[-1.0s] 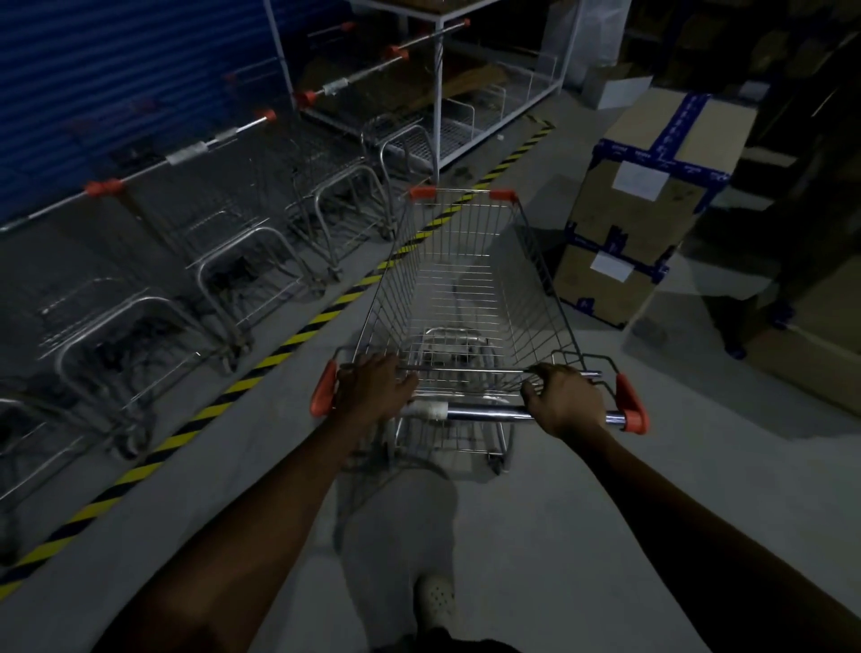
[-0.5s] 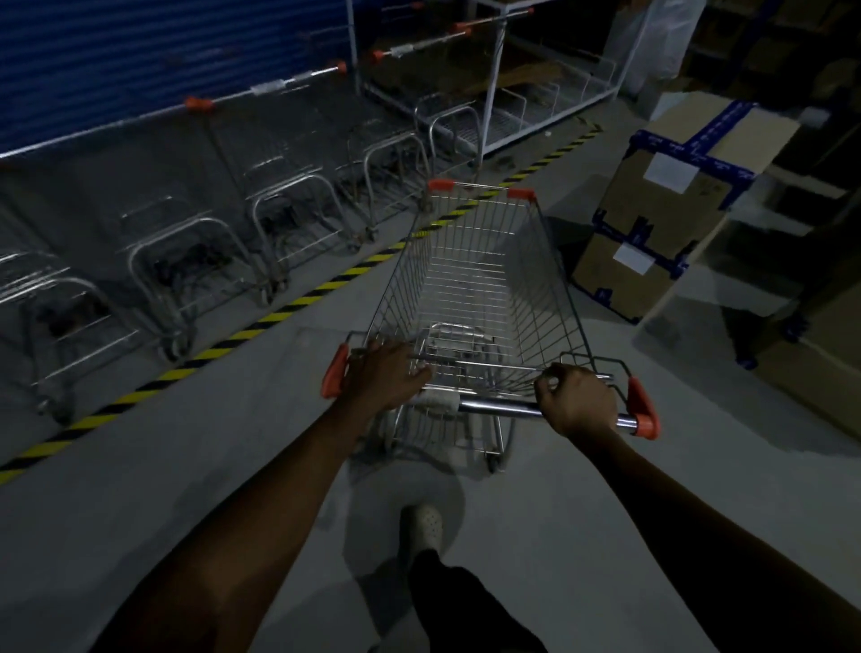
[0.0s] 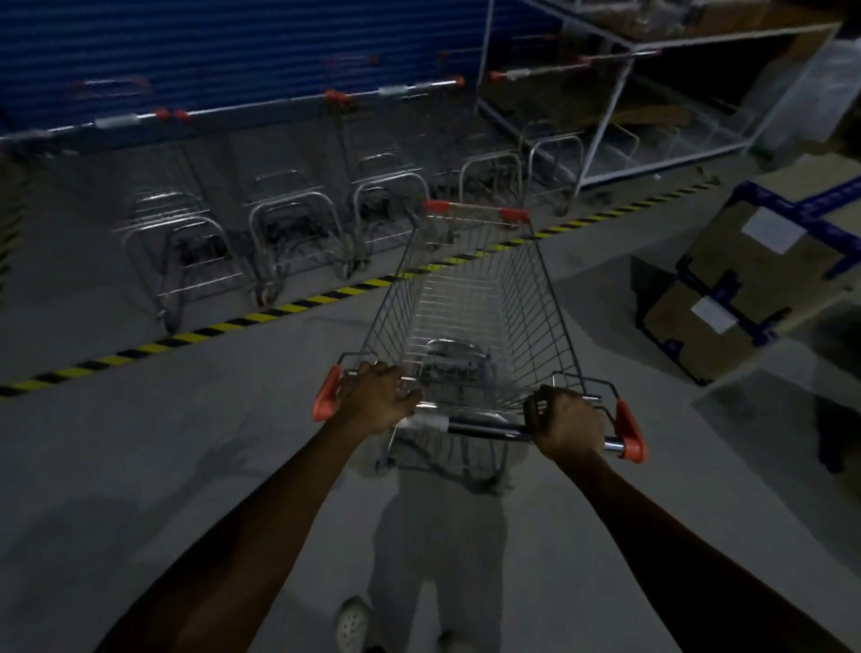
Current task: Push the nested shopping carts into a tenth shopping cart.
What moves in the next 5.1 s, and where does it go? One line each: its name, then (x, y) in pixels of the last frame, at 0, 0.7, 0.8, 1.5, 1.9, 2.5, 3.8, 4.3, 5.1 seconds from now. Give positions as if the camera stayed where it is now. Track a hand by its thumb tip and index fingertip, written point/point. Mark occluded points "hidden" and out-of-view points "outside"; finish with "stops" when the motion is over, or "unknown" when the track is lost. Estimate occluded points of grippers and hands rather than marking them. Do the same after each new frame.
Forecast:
metal shopping cart with red corners: (464, 327) (328, 371) (297, 374) (69, 369) outside outside outside outside outside
left hand: (422, 395)/(403, 379) (295, 459)/(276, 448) (264, 466)/(247, 458) (25, 471)/(28, 491) outside outside outside outside outside
right hand: (531, 399)/(544, 413) (417, 416)/(432, 423) (391, 412)/(404, 417) (186, 379)/(208, 377) (101, 313)/(116, 306) (2, 263)/(32, 270) outside outside outside

